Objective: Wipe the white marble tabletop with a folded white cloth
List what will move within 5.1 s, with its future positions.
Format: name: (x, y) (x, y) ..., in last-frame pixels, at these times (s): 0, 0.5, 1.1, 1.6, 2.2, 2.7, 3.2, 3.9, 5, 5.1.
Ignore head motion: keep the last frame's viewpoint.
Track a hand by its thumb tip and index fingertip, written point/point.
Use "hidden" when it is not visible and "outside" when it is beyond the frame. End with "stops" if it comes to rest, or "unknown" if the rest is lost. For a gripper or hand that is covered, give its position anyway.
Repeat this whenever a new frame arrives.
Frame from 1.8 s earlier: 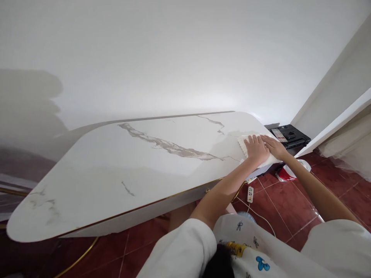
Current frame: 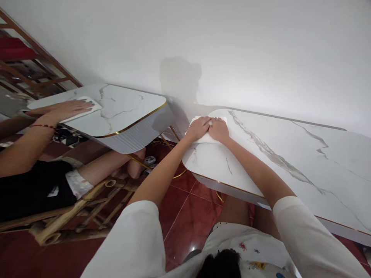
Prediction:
folded white cloth: (208, 130) (215, 118) (227, 115) (227, 123) (217, 138) (208, 152) (219, 160) (228, 131) (233, 116) (234, 117)
left hand: (208, 124)/(213, 119) (216, 112)/(221, 110) (227, 111)/(233, 109) (228, 118)/(235, 116) (218, 133)/(224, 127) (208, 144)/(215, 137) (218, 153)/(222, 144) (227, 127)/(232, 122) (233, 112)/(238, 110) (234, 112)/(240, 110)
right hand: (211, 125)/(211, 120) (219, 113)/(218, 110) (230, 111)/(232, 107) (231, 118)/(233, 114) (220, 133)/(224, 126) (212, 146)/(214, 137) (223, 155)/(222, 144) (232, 127)/(231, 123) (236, 112)/(237, 109) (237, 112)/(239, 109)

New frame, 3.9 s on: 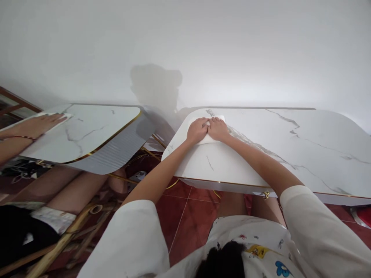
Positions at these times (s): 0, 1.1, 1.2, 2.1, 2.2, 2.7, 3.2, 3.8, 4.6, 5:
folded white cloth: (208, 130) (212, 114) (213, 114) (209, 135) (207, 139) (200, 154) (206, 158) (215, 137) (216, 118) (220, 114)
left hand: (206, 126)/(211, 120) (211, 110)/(216, 107) (212, 110)/(217, 106) (208, 131)/(215, 125) (206, 134)/(212, 128) (199, 147)/(205, 138) (203, 153)/(206, 143) (214, 133)/(219, 127) (214, 114)/(218, 110) (218, 110)/(222, 106)
right hand: (210, 125)/(209, 121) (213, 109)/(215, 106) (214, 109)/(217, 106) (211, 131)/(214, 124) (208, 135)/(212, 127) (202, 148)/(205, 138) (207, 154)/(207, 142) (219, 132)/(217, 126) (218, 114)/(217, 110) (222, 109)/(221, 106)

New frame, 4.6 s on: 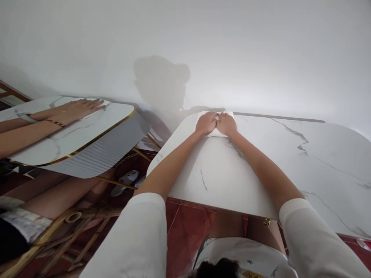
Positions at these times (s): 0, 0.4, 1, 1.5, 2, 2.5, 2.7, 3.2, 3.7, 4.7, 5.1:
folded white cloth: (216, 124) (220, 120) (224, 123) (222, 133) (215, 148) (205, 164) (205, 170) (223, 167) (226, 137) (235, 120) (237, 126)
left hand: (214, 120)/(219, 115) (219, 115)/(223, 111) (223, 118)/(229, 114) (221, 129)/(228, 125) (214, 144)/(222, 137) (204, 159)/(211, 147) (203, 164)/(210, 152) (221, 161)/(225, 150) (225, 133)/(230, 129) (235, 116)/(240, 112) (236, 123)/(241, 117)
right hand: (219, 120)/(218, 115) (223, 115)/(223, 111) (227, 118)/(228, 114) (225, 129)/(227, 123) (219, 145)/(221, 136) (209, 162)/(213, 148) (207, 168)/(211, 153) (228, 163)/(226, 150) (230, 132)/(229, 126) (239, 116)/(238, 111) (241, 123)/(241, 117)

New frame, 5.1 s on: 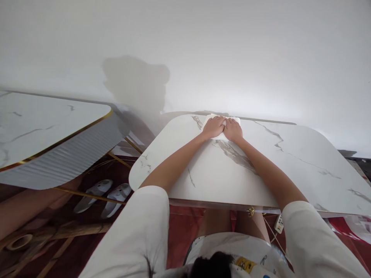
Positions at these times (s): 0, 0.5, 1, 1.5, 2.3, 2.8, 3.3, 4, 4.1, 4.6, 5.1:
folded white cloth: (223, 127) (218, 139) (209, 155) (206, 172) (222, 148) (220, 130) (223, 124) (230, 131) (230, 134) (221, 151) (207, 178)
left hand: (222, 125)/(227, 120) (217, 136)/(222, 128) (210, 152)/(215, 141) (206, 168)/(210, 154) (221, 144)/(224, 135) (220, 126)/(224, 121) (224, 120)/(226, 116) (232, 128)/(234, 122) (232, 130)/(234, 125) (222, 147)/(226, 138) (206, 173)/(211, 158)
right hand: (227, 125)/(227, 119) (222, 137)/(222, 129) (214, 153)/(215, 142) (211, 169)/(211, 155) (227, 144)/(226, 137) (225, 126)/(223, 122) (228, 120)/(226, 116) (236, 128)/(235, 123) (236, 131)/(235, 125) (227, 148)/(226, 139) (210, 175)/(210, 160)

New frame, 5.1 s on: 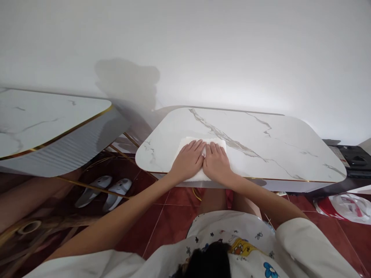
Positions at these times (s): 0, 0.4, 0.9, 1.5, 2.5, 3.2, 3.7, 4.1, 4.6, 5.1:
folded white cloth: (202, 159) (207, 163) (216, 146) (214, 125) (223, 118) (222, 128) (218, 138) (214, 150) (219, 156) (224, 138)
left hand: (201, 155)/(206, 143) (208, 158)/(211, 146) (216, 142)/(220, 134) (214, 120)/(218, 118) (223, 115)/(228, 111) (223, 124)/(227, 121) (219, 134)/(222, 127) (214, 145)/(217, 137) (221, 151)/(223, 140) (226, 133)/(230, 129)
right hand: (205, 155)/(205, 144) (214, 159)/(211, 147) (222, 143)/(219, 138) (219, 121)/(217, 120) (227, 115)/(227, 112) (227, 125)/(227, 120) (223, 135)/(222, 128) (218, 146)/(216, 138) (225, 151)/(222, 142) (230, 134)/(227, 128)

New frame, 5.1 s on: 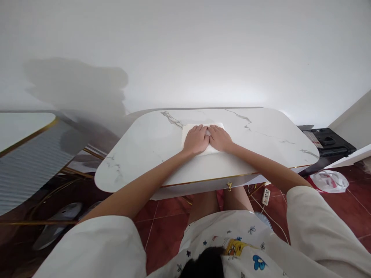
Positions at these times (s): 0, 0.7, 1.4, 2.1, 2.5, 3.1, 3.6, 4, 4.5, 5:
folded white cloth: (205, 139) (198, 120) (206, 115) (210, 127) (207, 138) (205, 158) (218, 150) (215, 132) (212, 118) (216, 113)
left hand: (206, 134)/(209, 129) (199, 116)/(203, 114) (206, 112)/(209, 109) (210, 124)/(213, 120) (207, 135)/(211, 128) (206, 155)/(208, 143) (220, 146)/(222, 137) (216, 127)/(218, 125) (213, 115)/(215, 113) (218, 111)/(220, 109)
right hand: (210, 134)/(206, 128) (204, 116)/(201, 113) (211, 112)/(208, 108) (214, 123)/(213, 118) (211, 134)/(210, 127) (210, 155)/(206, 144) (223, 145)/(220, 136) (220, 128)/(216, 122) (217, 115)/(214, 110) (221, 111)/(218, 107)

